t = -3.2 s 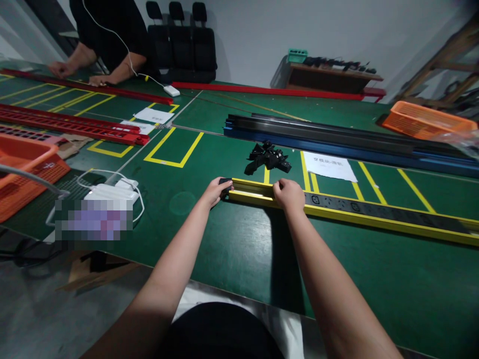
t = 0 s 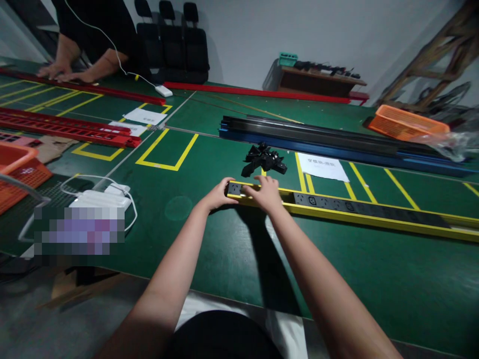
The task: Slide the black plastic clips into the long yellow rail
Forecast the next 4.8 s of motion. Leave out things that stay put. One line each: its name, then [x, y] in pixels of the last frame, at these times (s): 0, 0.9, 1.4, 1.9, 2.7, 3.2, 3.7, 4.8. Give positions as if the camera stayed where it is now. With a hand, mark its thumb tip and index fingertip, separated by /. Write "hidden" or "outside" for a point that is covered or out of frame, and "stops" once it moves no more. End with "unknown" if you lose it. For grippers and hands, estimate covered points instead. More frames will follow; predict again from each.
black plastic clip: [235, 188] [286, 192] [289, 195] [293, 197] stops
black plastic clip: hidden hidden [266, 161] [251, 171] [224, 189] stops
left hand: [237, 203]/[235, 179] [236, 203]/[235, 181] [231, 180]/[236, 178] [229, 176]/[231, 167] [228, 183]/[226, 182] [226, 178]/[224, 181] [227, 179]/[225, 182] [223, 177]/[223, 178]
right hand: [247, 186]/[254, 179] [279, 189]/[290, 181] [268, 168]/[266, 157] unknown

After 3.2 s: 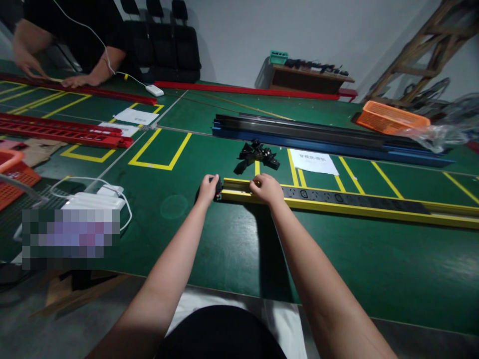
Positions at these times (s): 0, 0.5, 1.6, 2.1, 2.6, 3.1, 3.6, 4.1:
black plastic clip: [219, 185] [220, 186] [220, 186] [222, 186] [227, 186] [229, 182] [268, 189] [305, 192]
left hand: [220, 175]/[218, 179] [221, 177]/[219, 180] [217, 175]/[217, 176] [224, 183]/[218, 173] [233, 199]/[227, 173] [231, 197]/[229, 179] stops
right hand: [251, 182]/[254, 184] [252, 182]/[254, 184] [246, 182]/[252, 187] [246, 181]/[254, 188] [244, 181]/[251, 183] [228, 187]/[239, 173] [260, 191]/[276, 177] [296, 194]/[311, 184]

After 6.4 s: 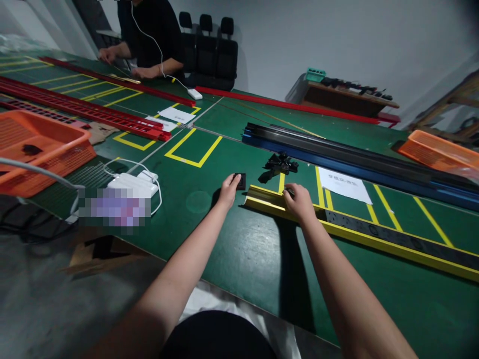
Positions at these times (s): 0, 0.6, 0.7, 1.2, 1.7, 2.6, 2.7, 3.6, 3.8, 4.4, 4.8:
black plastic clip: [240, 182] [247, 190] stops
left hand: [240, 176]/[241, 176] [247, 181]/[248, 187] [247, 181]/[248, 187] [245, 181]/[246, 186] [243, 182]/[246, 188] stops
right hand: [285, 190]/[284, 187] [286, 192]/[285, 192] [286, 192]/[285, 192] [288, 192]/[285, 193] [287, 192]/[286, 194] [287, 192]/[286, 196] [287, 192]/[286, 196] [276, 193]/[280, 198] stops

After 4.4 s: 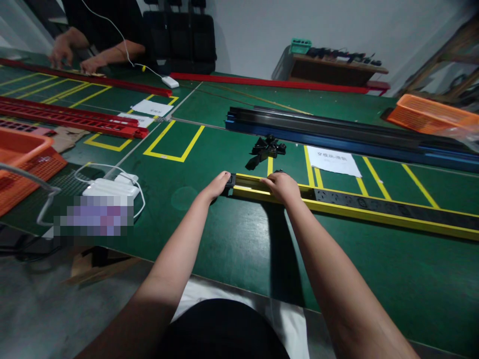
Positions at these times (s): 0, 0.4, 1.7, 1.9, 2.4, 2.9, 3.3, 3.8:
black plastic clip: [231, 181] [232, 180] [231, 181] [230, 181] [242, 181] [246, 180] [247, 174] [244, 178]
left hand: [230, 173]/[232, 180] [231, 174]/[232, 180] [232, 173]/[234, 179] [224, 168]/[227, 167] [238, 171]/[237, 159] [250, 179]/[249, 175] [243, 169]/[241, 161] [247, 195]/[244, 173]
right hand: [263, 178]/[268, 184] [262, 178]/[268, 184] [262, 179]/[267, 184] [263, 179]/[268, 185] [262, 179]/[268, 184] [251, 179]/[260, 182] [237, 177]/[246, 175] [244, 180]/[249, 170]

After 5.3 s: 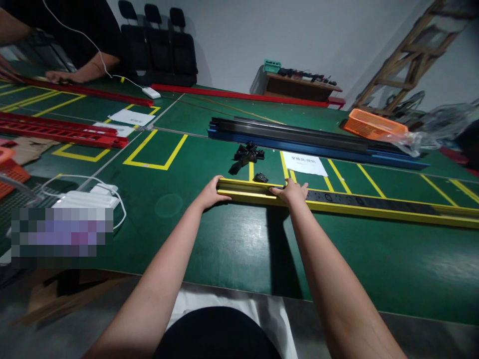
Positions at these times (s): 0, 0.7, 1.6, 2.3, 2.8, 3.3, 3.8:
black plastic clip: [260, 178] [260, 178] [227, 169] [216, 174] [206, 175] [214, 181] [215, 182]
left hand: [231, 199]/[226, 179] [230, 198]/[226, 179] [217, 175]/[212, 166] [219, 177]/[220, 167] [210, 172]/[211, 171] [215, 175]/[216, 177] [216, 176]/[217, 178]
right hand: [271, 189]/[288, 181] [270, 186]/[284, 177] [229, 178]/[233, 167] [224, 180]/[221, 169] [251, 176]/[250, 171] [252, 177]/[252, 182] [253, 177]/[254, 183]

